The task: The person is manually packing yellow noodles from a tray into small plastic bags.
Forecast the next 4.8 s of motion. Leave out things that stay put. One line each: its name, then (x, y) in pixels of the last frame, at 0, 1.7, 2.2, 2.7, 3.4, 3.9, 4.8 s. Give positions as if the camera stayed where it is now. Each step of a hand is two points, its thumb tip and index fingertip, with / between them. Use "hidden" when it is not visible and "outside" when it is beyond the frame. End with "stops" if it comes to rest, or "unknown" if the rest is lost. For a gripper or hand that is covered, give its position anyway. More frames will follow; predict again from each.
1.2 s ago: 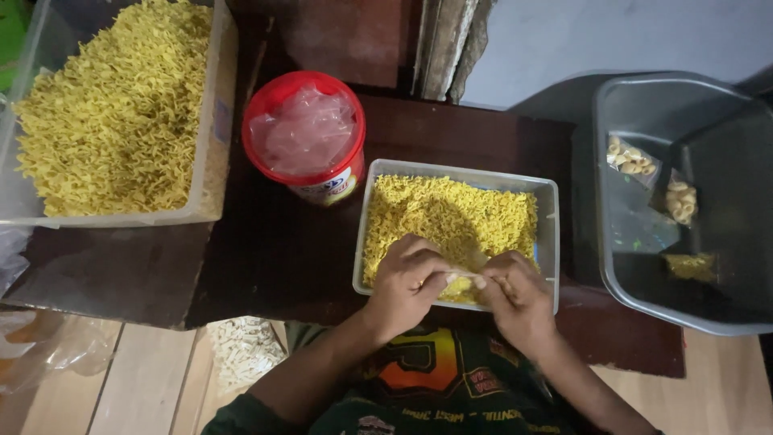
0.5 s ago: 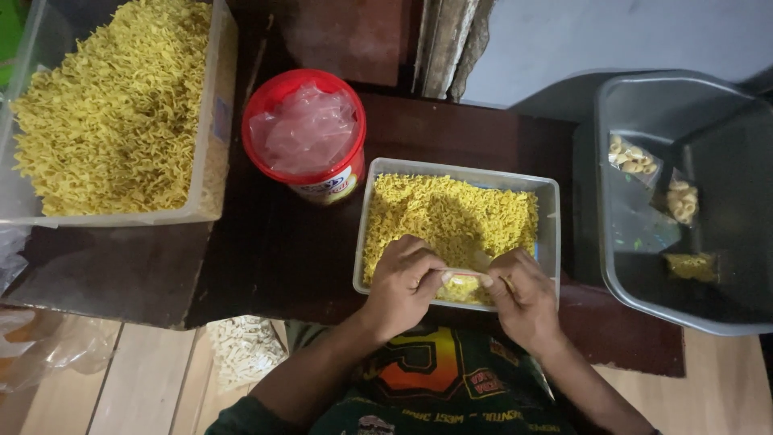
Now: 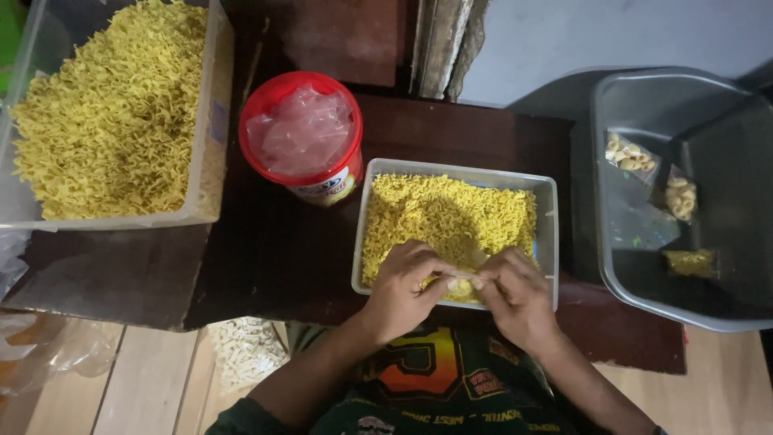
small plastic bag of yellow noodles: (460, 285) (725, 288) (685, 294) stops
small clear plastic bag: hidden hidden hidden (292, 111) (215, 55) (252, 103) (448, 282)
left hand: (451, 272)/(454, 275) (435, 283)/(438, 261) (385, 246)/(386, 226) (275, 133)/(270, 130) (234, 127)/(209, 100) (248, 144)/(244, 129) (432, 297)/(416, 250)
right hand: (477, 274)/(480, 279) (750, 303)/(742, 310) unknown

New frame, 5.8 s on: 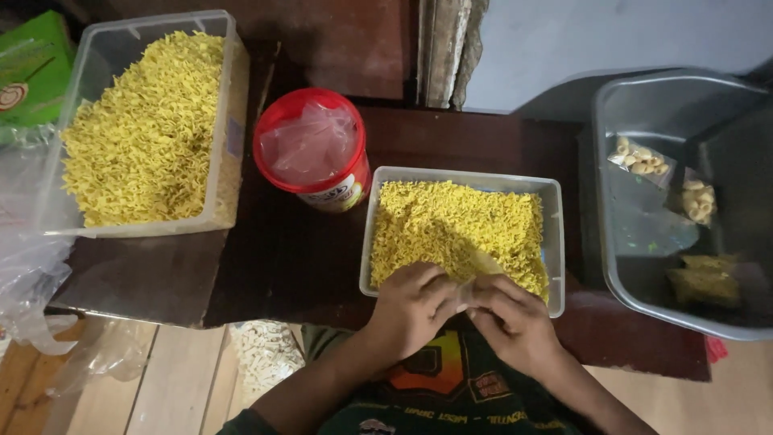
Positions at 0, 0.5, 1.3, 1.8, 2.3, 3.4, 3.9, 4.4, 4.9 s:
small clear plastic bag: (460, 297) (465, 330) (412, 265) (404, 263) (407, 268) (429, 266) (436, 271) (437, 272) (414, 262)
translucent plastic spoon: (486, 262) (486, 262) (490, 269) (498, 255) (552, 306) (494, 268) (480, 267) (456, 263) (489, 253)
left hand: (456, 300)/(451, 293) (466, 310)/(472, 281) (440, 273)/(418, 245) (430, 269)/(411, 250) (432, 273)/(410, 247) (446, 271)/(427, 248) (440, 272)/(429, 250) (441, 278)/(430, 254) (433, 266)/(417, 242)
right hand: (474, 315)/(470, 305) (466, 350)/(457, 330) (506, 290)/(518, 293) (529, 267)/(525, 260) (580, 307)/(584, 305) (515, 275)/(508, 271) (505, 267)/(499, 266) (485, 276)/(478, 270) (525, 270)/(510, 260)

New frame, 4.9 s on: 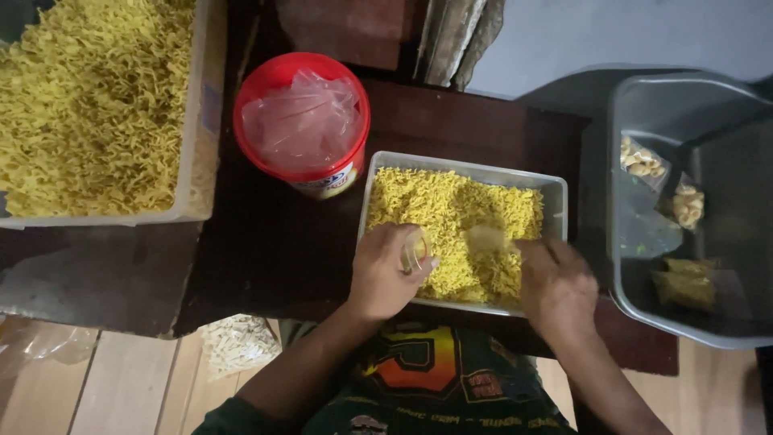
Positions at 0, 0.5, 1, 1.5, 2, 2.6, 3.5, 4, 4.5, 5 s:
small clear plastic bag: (414, 250) (404, 247) (402, 253) (396, 247) (393, 247) (400, 248) (428, 254) (435, 255) (435, 260) (415, 247)
translucent plastic spoon: (490, 240) (488, 232) (424, 244) (489, 257) (507, 292) (470, 240) (492, 257) (484, 254) (453, 256) (481, 245)
left hand: (434, 254)/(419, 229) (424, 252)/(409, 223) (424, 253)/(405, 226) (423, 250)/(400, 219) (418, 252)/(400, 222) (427, 252)/(405, 220) (452, 260)/(432, 232) (452, 265)/(432, 235) (436, 261)/(432, 237) (443, 254)/(424, 222)
right hand: (527, 260)/(512, 249) (523, 245)/(505, 239) (447, 249)/(435, 249) (524, 271)/(516, 265) (532, 297)/(528, 288) (493, 251)/(491, 245) (500, 260)/(498, 252) (511, 256)/(504, 250) (479, 262)/(473, 265) (489, 260)/(491, 253)

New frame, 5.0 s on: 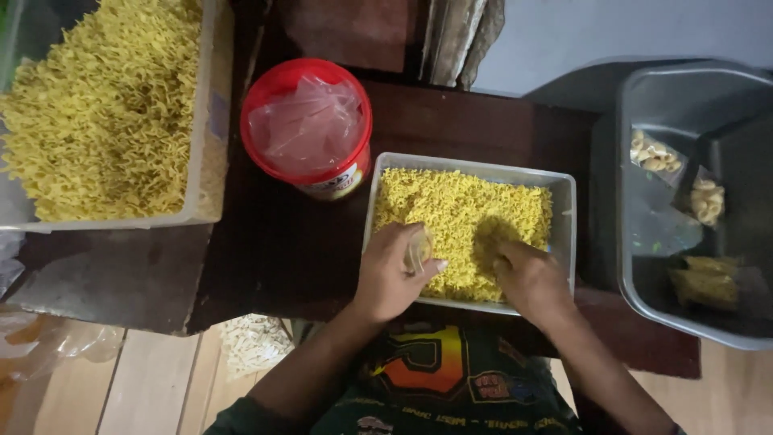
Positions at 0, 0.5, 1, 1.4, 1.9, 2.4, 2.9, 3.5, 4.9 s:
small clear plastic bag: (418, 250) (431, 253) (434, 257) (436, 265) (408, 239) (419, 245) (456, 258) (447, 259) (449, 289)
translucent plastic spoon: (488, 248) (499, 258) (489, 258) (450, 258) (515, 241) (482, 257) (485, 260) (507, 227) (474, 263)
left hand: (446, 257)/(426, 225) (450, 264)/(433, 232) (450, 264)/(433, 237) (449, 268)/(433, 246) (429, 250)/(421, 215) (445, 260)/(425, 214) (454, 270)/(458, 238) (460, 275)/(460, 239) (471, 294)/(481, 241)
right hand: (496, 263)/(498, 256) (514, 261)/(507, 251) (518, 264)/(509, 257) (477, 271)/(466, 266) (546, 261)/(547, 261) (503, 262)/(494, 254) (510, 264)/(502, 259) (522, 259)/(526, 240) (474, 281)/(474, 269)

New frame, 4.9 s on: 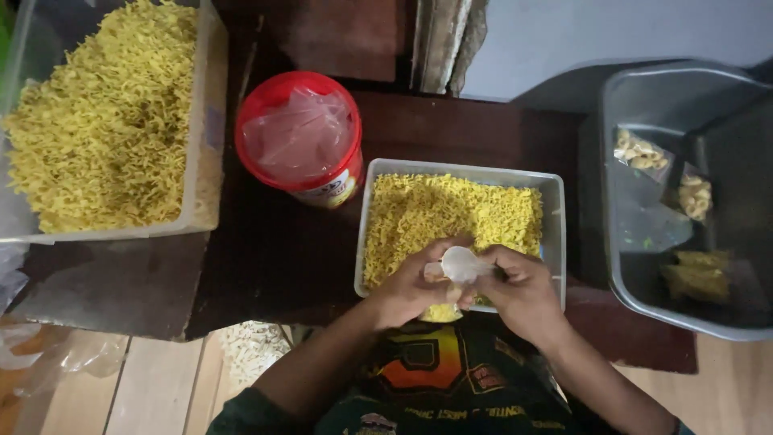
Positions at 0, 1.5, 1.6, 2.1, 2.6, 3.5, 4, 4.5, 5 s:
small clear plastic bag: (441, 290) (423, 249) (424, 250) (429, 255) (440, 262) (407, 244) (411, 248) (410, 247) (393, 234)
translucent plastic spoon: (465, 265) (491, 255) (495, 255) (492, 254) (451, 264) (487, 269) (496, 249) (476, 255) (481, 260)
left hand: (462, 295)/(471, 243) (442, 256)/(424, 231) (443, 258)/(426, 230) (451, 263)/(433, 231) (437, 264)/(433, 246) (436, 256)/(420, 228) (441, 257)/(422, 230) (438, 254)/(420, 229) (420, 237)/(406, 216)
right hand: (466, 282)/(466, 270) (511, 262)/(505, 258) (516, 262)/(509, 258) (520, 264)/(516, 258) (472, 267)/(464, 267) (501, 272)/(493, 267) (528, 263)/(524, 257) (497, 260)/(493, 258) (503, 265)/(499, 260)

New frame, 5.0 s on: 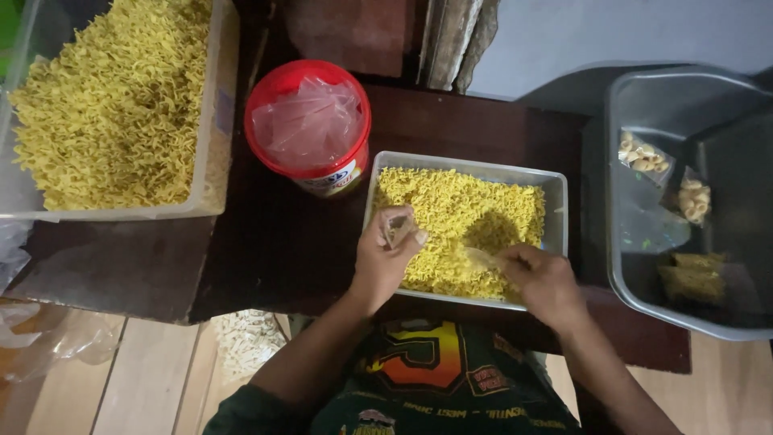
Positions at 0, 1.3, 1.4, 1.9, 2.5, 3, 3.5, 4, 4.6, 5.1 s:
small clear plastic bag: (397, 230) (443, 256) (443, 259) (409, 240) (402, 234) (433, 256) (442, 263) (407, 240) stops
translucent plastic spoon: (482, 259) (474, 256) (465, 258) (489, 238) (489, 258) (493, 254) (458, 264) (496, 241) (482, 269) (485, 269)
left hand: (424, 233)/(411, 212) (454, 265)/(443, 234) (458, 264)/(446, 237) (434, 245)/(419, 230) (424, 236)/(415, 217) (453, 269)/(441, 235) (446, 268)/(444, 239) (431, 246)/(427, 222) (411, 228)/(417, 216) (424, 240)/(418, 219)
right hand: (503, 264)/(500, 259) (507, 264)/(498, 255) (493, 266)/(481, 255) (527, 258)/(524, 259) (510, 264)/(501, 257) (525, 263)/(516, 256) (495, 272)/(484, 258) (524, 253)/(519, 248) (503, 266)/(500, 264) (506, 269)/(499, 265)

